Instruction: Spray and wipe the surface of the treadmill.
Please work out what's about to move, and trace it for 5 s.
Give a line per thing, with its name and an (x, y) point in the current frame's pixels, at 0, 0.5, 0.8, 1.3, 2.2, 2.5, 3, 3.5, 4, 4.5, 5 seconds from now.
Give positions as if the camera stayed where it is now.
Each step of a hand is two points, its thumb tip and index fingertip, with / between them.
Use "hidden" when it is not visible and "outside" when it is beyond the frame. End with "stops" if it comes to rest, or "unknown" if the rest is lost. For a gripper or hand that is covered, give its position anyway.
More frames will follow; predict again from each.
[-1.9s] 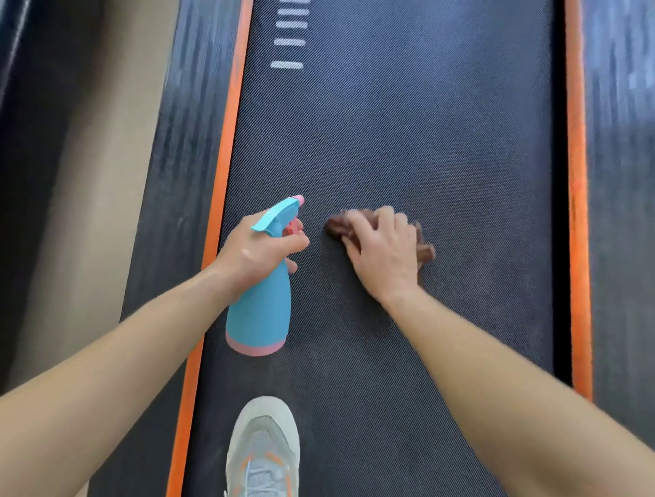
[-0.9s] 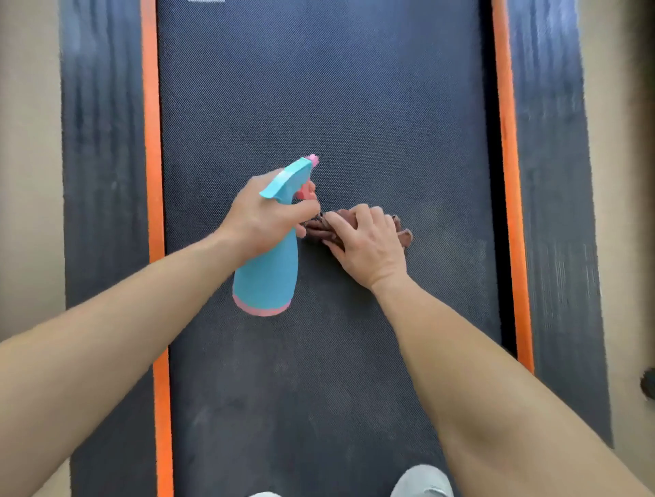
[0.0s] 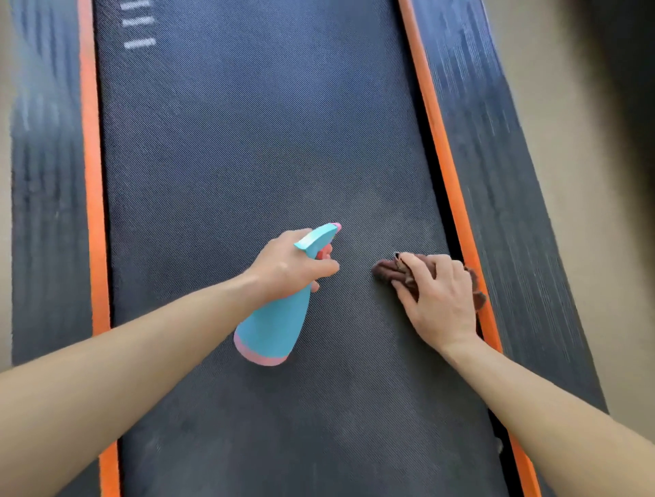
blue spray bottle: (279, 307) (281, 323) (267, 334) (273, 331) (246, 353) (225, 343) (231, 311) (235, 300) (209, 311) (204, 322) (229, 318)
brown cleaning cloth: (428, 279) (426, 279) (423, 280) (402, 298) (419, 298) (405, 281) (384, 255) (367, 194) (345, 167) (332, 177) (363, 275)
left hand: (334, 263)/(330, 254) (336, 276)/(321, 272) (326, 287)/(307, 284) (337, 295)/(328, 279) (308, 314)/(288, 311) (284, 296)/(278, 287) (282, 259)/(279, 256) (286, 246)/(283, 239) (258, 256)/(253, 252) (257, 268)/(253, 254) (288, 269)/(290, 255)
right hand: (398, 280)/(406, 255) (396, 279)/(407, 254) (391, 280)/(401, 255) (374, 300)/(383, 272) (394, 297)/(405, 267) (373, 285)/(378, 258) (350, 265)/(353, 241) (335, 195)/(345, 178) (312, 167)/(324, 150) (300, 184)/(307, 162) (336, 288)/(333, 268)

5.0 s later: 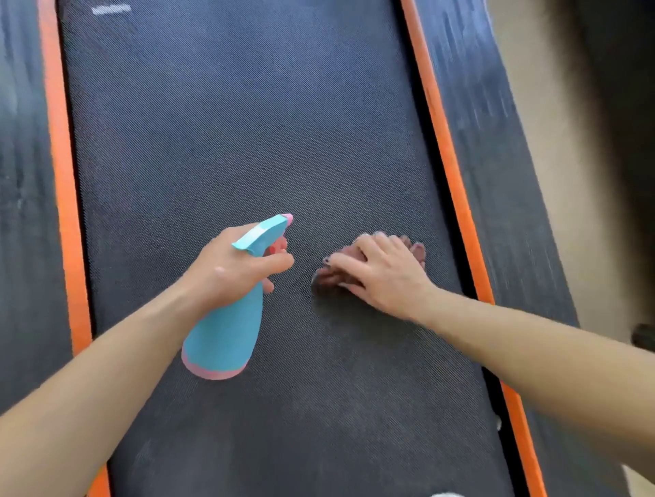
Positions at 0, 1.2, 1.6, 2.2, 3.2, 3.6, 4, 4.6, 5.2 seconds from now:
blue spray bottle: (231, 313) (272, 299) (265, 285) (206, 317) outside (97, 470) outside outside outside
brown cleaning cloth: (366, 263) (422, 265) (398, 146) (329, 180) (233, 269) (234, 267) (236, 276) (283, 376) (243, 372)
left hand: (293, 258)/(294, 244) (331, 250)/(325, 243) (321, 234)/(324, 220) (264, 260)/(261, 245) (123, 392)/(123, 380) (130, 360)/(127, 336) (150, 439)/(145, 396) outside/(142, 475) (163, 461)/(147, 450)
right hand: (339, 277)/(334, 257) (391, 267)/(394, 247) (366, 136)/(376, 124) (292, 180)/(302, 165) (203, 289)/(209, 267) (202, 288)/(210, 267) (199, 293)/(214, 267) (236, 384)/(254, 349) (195, 386)/(210, 348)

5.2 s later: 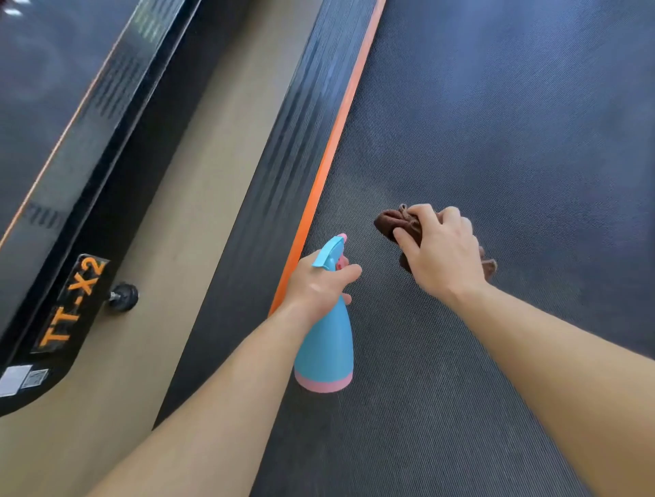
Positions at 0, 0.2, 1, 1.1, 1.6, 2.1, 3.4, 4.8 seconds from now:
blue spray bottle: (327, 327) (325, 325) (288, 313) (285, 311) (275, 282) (276, 282) (342, 326) (327, 305)
brown cleaning cloth: (432, 241) (427, 238) (394, 186) (385, 166) (371, 188) (366, 214) (464, 294) (429, 319)
left hand: (363, 260)/(353, 250) (353, 262)/(349, 253) (312, 249)/(312, 239) (309, 247)/(308, 243) (303, 219)/(304, 202) (307, 222)/(304, 199) (394, 279)/(389, 268) (375, 259)/(376, 245)
right hand: (397, 229)/(411, 215) (397, 226)/(411, 212) (368, 174)/(384, 161) (357, 154)/(374, 143) (339, 194)/(347, 178) (337, 219)/(345, 207) (436, 283)/(451, 269) (396, 325)/(399, 305)

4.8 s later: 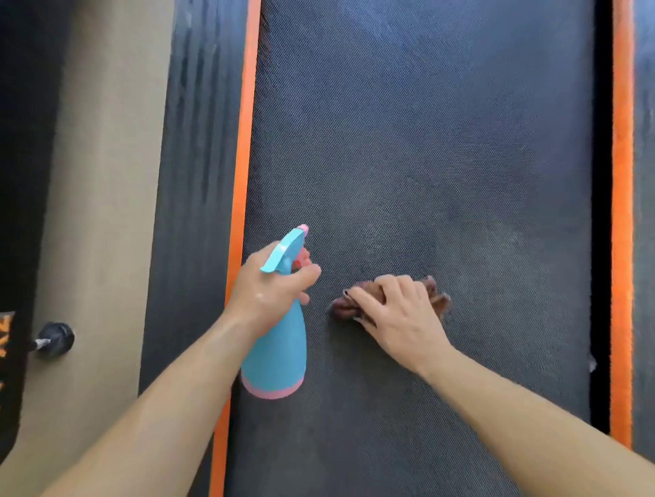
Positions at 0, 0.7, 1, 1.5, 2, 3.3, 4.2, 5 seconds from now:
blue spray bottle: (279, 330) (258, 340) (245, 350) (257, 399) (288, 481) outside outside (212, 490)
brown cleaning cloth: (389, 301) (383, 205) (342, 315) (342, 294) (397, 357) (367, 340) (297, 259) (295, 320)
left hand: (321, 267)/(319, 246) (301, 273)/(295, 255) (272, 278)/(269, 247) (272, 327)/(269, 314) (290, 395)/(285, 392) (268, 425)/(257, 434) (251, 441)/(249, 438) (223, 400)/(210, 399)
right hand: (358, 315)/(358, 292) (346, 201)/(356, 185) (313, 331)/(311, 307) (313, 303)/(316, 280) (366, 360)/(371, 329) (336, 337)/(348, 306) (267, 254)/(282, 226) (269, 329)/(272, 307)

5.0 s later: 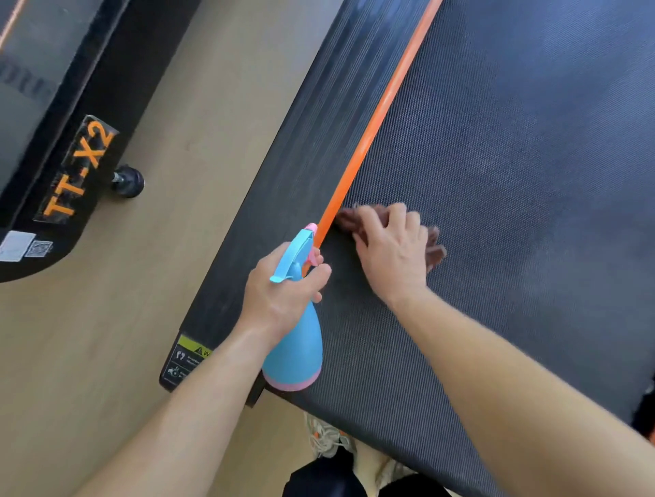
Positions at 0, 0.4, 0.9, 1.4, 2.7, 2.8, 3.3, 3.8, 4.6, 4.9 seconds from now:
blue spray bottle: (297, 326) (307, 322) (354, 326) (471, 379) (473, 383) (468, 382) (481, 376) (457, 374) (461, 331) (471, 333)
brown cleaning cloth: (391, 232) (412, 198) (482, 243) (579, 389) (580, 383) (594, 381) (617, 382) (647, 354) (616, 238) (556, 298)
left hand: (328, 258)/(323, 249) (325, 268)/(331, 251) (384, 278)/(395, 262) (527, 349)/(549, 336) (563, 372)/(548, 334) (555, 367)/(536, 334) (570, 369)/(565, 335) (541, 355)/(527, 323) (531, 287)/(550, 257) (541, 291)/(567, 262)
right hand: (363, 230)/(373, 212) (383, 196)/(392, 178) (447, 238)/(461, 222) (552, 364)/(578, 352) (561, 355)/(582, 349) (579, 354)/(602, 349) (606, 355)/(634, 352) (640, 327)/outside (592, 212)/(613, 204) (522, 292)/(532, 270)

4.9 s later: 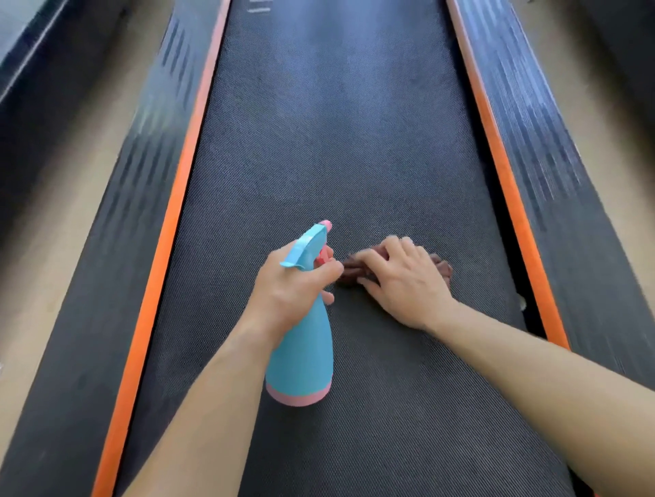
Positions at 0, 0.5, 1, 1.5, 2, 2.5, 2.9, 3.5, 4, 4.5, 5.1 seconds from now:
blue spray bottle: (303, 330) (321, 338) (349, 347) (340, 355) (332, 339) (305, 319) (310, 303) (318, 329) (291, 388) (258, 446) (214, 479)
brown cleaning cloth: (393, 266) (416, 277) (478, 330) (493, 342) (496, 336) (474, 224) (449, 225) (442, 228) (419, 269) (399, 295) (381, 318)
left hand: (338, 258)/(336, 223) (369, 277)/(367, 256) (424, 309)/(412, 294) (397, 328)/(388, 324) (396, 301)/(383, 297) (366, 261)/(364, 225) (364, 241)/(369, 210) (371, 264)/(374, 241) (343, 302)/(344, 265) (305, 347)/(308, 320) (265, 375)/(260, 345)
right hand: (362, 275)/(364, 254) (384, 282)/(389, 259) (439, 324)/(448, 302) (456, 327)/(467, 307) (462, 320)/(476, 300) (441, 210)/(456, 201) (416, 213)/(425, 199) (409, 212)/(424, 201) (386, 260)/(400, 247) (363, 285)/(380, 271) (339, 311)/(359, 295)

